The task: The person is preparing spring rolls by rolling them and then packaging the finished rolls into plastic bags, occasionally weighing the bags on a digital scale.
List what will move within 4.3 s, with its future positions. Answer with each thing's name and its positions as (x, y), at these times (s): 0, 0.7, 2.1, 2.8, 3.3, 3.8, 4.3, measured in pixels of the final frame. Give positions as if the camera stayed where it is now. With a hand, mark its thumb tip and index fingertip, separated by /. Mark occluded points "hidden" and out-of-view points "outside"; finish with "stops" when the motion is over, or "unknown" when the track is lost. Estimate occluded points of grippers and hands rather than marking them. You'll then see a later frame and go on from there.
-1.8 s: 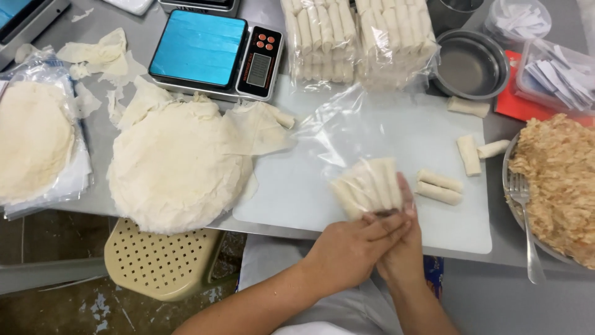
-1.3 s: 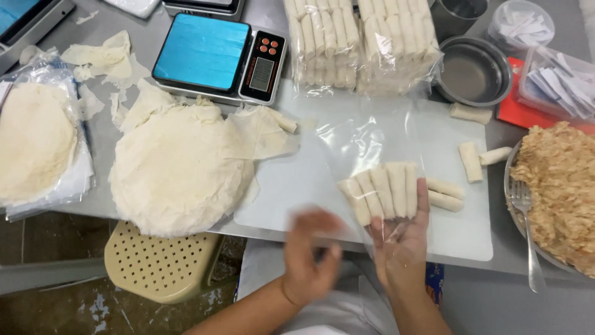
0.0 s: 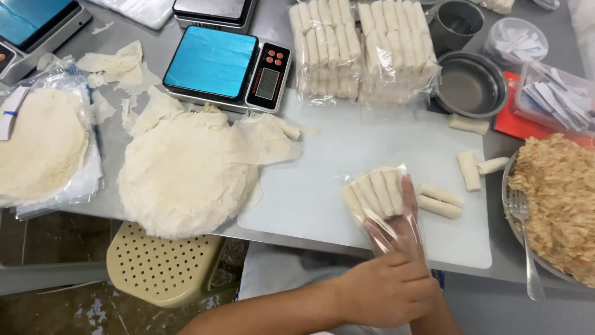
clear plastic bag: (383, 212) (364, 250) (322, 224) (305, 211) (304, 207) (332, 226) (342, 238)
bunch of spring rolls: (374, 195) (347, 242) (310, 227) (286, 211) (284, 207) (319, 227) (328, 239)
spring roll: (468, 124) (468, 124) (375, 214) (408, 178) stops
spring roll: (439, 207) (439, 207) (439, 207) (439, 207) (441, 193) (388, 222) (369, 222)
spring roll: (469, 170) (469, 170) (469, 170) (451, 169) (459, 170) stops
left hand: (426, 291)/(424, 298) (325, 222)/(356, 216) (283, 199)/(318, 190) (249, 183)/(287, 167) (250, 182)/(284, 166) (291, 197)/(326, 188) (305, 206)/(341, 199)
right hand: (381, 224)/(410, 180) (378, 264)/(368, 214) (388, 229)/(379, 212) (442, 182)/(448, 173) (435, 206)/(446, 197) (396, 224)/(390, 214) (387, 239)/(382, 219)

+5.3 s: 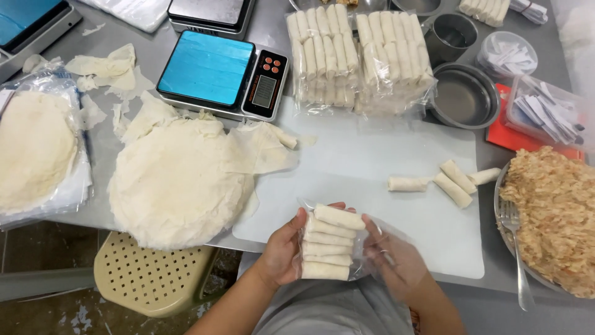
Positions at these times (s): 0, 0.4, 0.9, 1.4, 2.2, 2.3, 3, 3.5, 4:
clear plastic bag: (344, 244) (338, 211) (338, 211) (340, 210) (329, 205) (326, 203) (326, 213) (326, 226) (324, 223)
bunch of spring rolls: (328, 249) (325, 210) (320, 207) (320, 204) (312, 202) (309, 200) (307, 204) (306, 230) (309, 226)
spring roll: (339, 218) (329, 179) (327, 177) (331, 178) (324, 173) (323, 172) (324, 177) (317, 197) (315, 194)
left hand: (305, 207)/(344, 207) (312, 192)/(310, 162) (318, 207)/(310, 167) (310, 210)/(308, 170) (293, 222)/(301, 187) (296, 214)/(294, 178) (290, 234)/(313, 194) (295, 196)/(287, 165) (299, 214)/(288, 194)
right hand: (368, 251)/(361, 215) (359, 219)/(351, 199) (356, 226)/(344, 210) (347, 237)/(334, 221) (344, 235)/(345, 228) (354, 223)/(345, 206) (339, 262)/(327, 224) (367, 234)/(351, 222) (355, 223)/(338, 205)

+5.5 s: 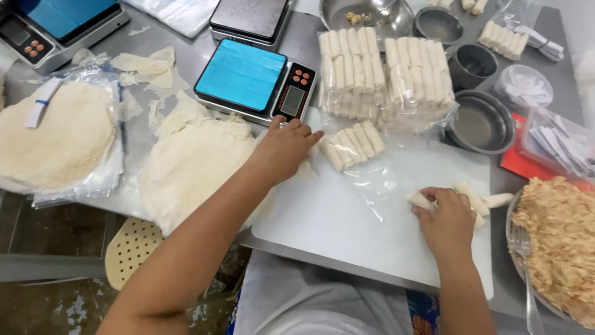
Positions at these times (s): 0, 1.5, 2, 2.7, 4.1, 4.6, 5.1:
spring roll: (421, 200) (326, 144) (349, 214) (388, 230) (374, 221) (381, 228) (396, 248)
spring roll: (474, 217) (474, 217) (474, 217) (474, 217) (393, 227) (397, 233) (413, 251)
spring roll: (472, 198) (472, 198) (443, 213) (401, 234) (386, 221) (391, 231) (407, 249)
spring roll: (497, 200) (497, 200) (497, 200) (497, 200) (461, 202) (421, 234) (439, 252)
spring roll: hidden (256, 180) (334, 214) (373, 228) (360, 219) (368, 222) (383, 246)
left hand: (298, 158)/(312, 142) (258, 170)/(253, 152) (343, 204)/(340, 187) (391, 226)/(387, 210) (383, 218)/(377, 194) (395, 229)/(386, 201) (387, 237)/(393, 225)
right hand: (416, 209)/(424, 194) (318, 157)/(322, 137) (436, 206)/(437, 188) (404, 234)/(408, 220) (468, 210)/(457, 192) (410, 252)/(425, 225) (384, 275)/(445, 240)

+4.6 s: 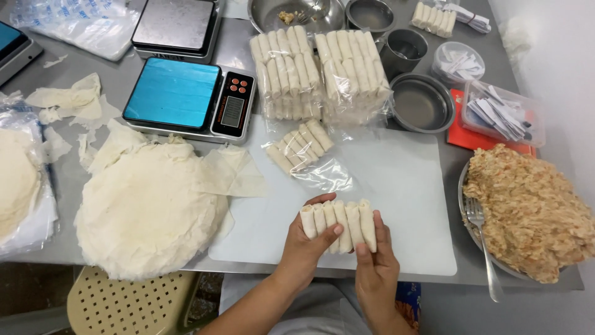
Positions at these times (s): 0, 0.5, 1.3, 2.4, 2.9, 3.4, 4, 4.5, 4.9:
clear plastic bag: (310, 156) (310, 156) (329, 202) (332, 215) (329, 218) (329, 217) (332, 212) (159, 89) (164, 86)
bunch of spring rolls: (297, 149) (297, 149) (315, 186) (317, 199) (314, 198) (315, 195) (315, 211) (140, 72) (144, 69)
spring roll: (331, 226) (347, 244) hidden hidden hidden hidden hidden hidden hidden
spring roll: (320, 135) (320, 135) (338, 174) (341, 187) (339, 187) (341, 186) hidden hidden hidden
spring roll: (354, 225) (371, 240) hidden hidden hidden hidden hidden hidden hidden
spring roll: (342, 226) (359, 244) hidden hidden hidden hidden hidden hidden hidden
spring roll: (367, 225) (384, 241) hidden hidden hidden hidden hidden hidden hidden
spring roll: (320, 221) (336, 243) hidden hidden hidden hidden hidden hidden hidden
left hand: (342, 225)/(334, 197) (334, 235)/(344, 220) (344, 256)/(343, 261) (361, 275)/(360, 272) (343, 282)/(361, 267) (340, 288)/(358, 279) (283, 233)/(284, 215) stops
right hand: (364, 243)/(378, 213) (341, 271)/(396, 225) (390, 325)/(373, 263) (355, 264)/(373, 222) (356, 257)/(363, 221) (354, 260)/(364, 214) (351, 174)/(348, 178) (212, 111)/(188, 82) (248, 102)/(216, 65)

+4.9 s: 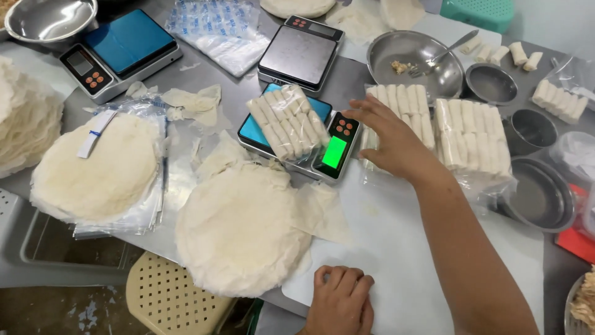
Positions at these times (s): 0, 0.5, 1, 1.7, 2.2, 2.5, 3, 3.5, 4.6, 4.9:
clear plastic bag: (288, 123) (308, 139) (368, 208) (376, 221) stops
bunch of spring rolls: (277, 105) (298, 123) (367, 196) (375, 197) stops
spring roll wrapper: hidden hidden (240, 222) (243, 231) (240, 213) (270, 239) (483, 298) (454, 313) (450, 310) (450, 310)
portion of filling: hidden hidden hidden hidden hidden hidden hidden hidden outside (440, 322)
left hand: (364, 299)/(370, 284) (364, 303)/(369, 289) (278, 266)/(276, 249) (267, 262)/(267, 251) (224, 202)/(224, 196) (240, 207)/(244, 188) outside/(468, 329) outside outside outside
right hand: (360, 156)/(343, 115) (341, 123)/(326, 128) (343, 261)/(340, 237) (301, 267)/(285, 257) (292, 273)/(278, 263) (325, 285)/(329, 223) outside/(519, 326) outside outside outside

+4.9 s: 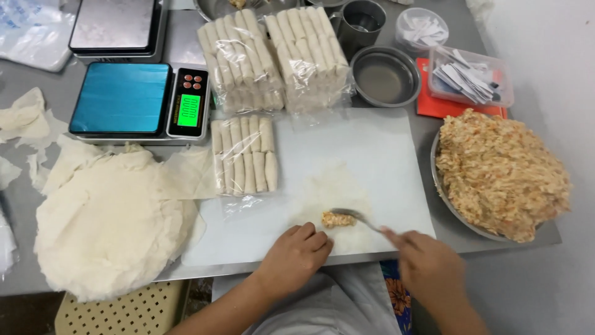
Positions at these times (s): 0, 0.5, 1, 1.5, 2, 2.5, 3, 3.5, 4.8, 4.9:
spring roll wrapper: (335, 205) (335, 188) (326, 193) (331, 194) (330, 197) (329, 197) (329, 184) (334, 185) (258, 215) (258, 215)
metal fork: (364, 221) (442, 213) stops
left hand: (325, 245)/(326, 244) (331, 220)/(345, 208) (311, 228)/(325, 205) (340, 242)/(346, 206) (343, 243)/(344, 208) (337, 242)/(342, 208) (318, 208)/(330, 197) (318, 192)/(322, 181) (119, 229)/(124, 220) (120, 225)/(125, 218)
right hand: (411, 242)/(393, 233) (352, 223)/(354, 203) (339, 217)/(346, 214) (364, 166)/(369, 142) (338, 192)/(330, 156) (355, 221)/(350, 181) (343, 204)/(340, 192) (342, 192)/(340, 180) (154, 231)/(137, 216) (149, 229)/(135, 223)

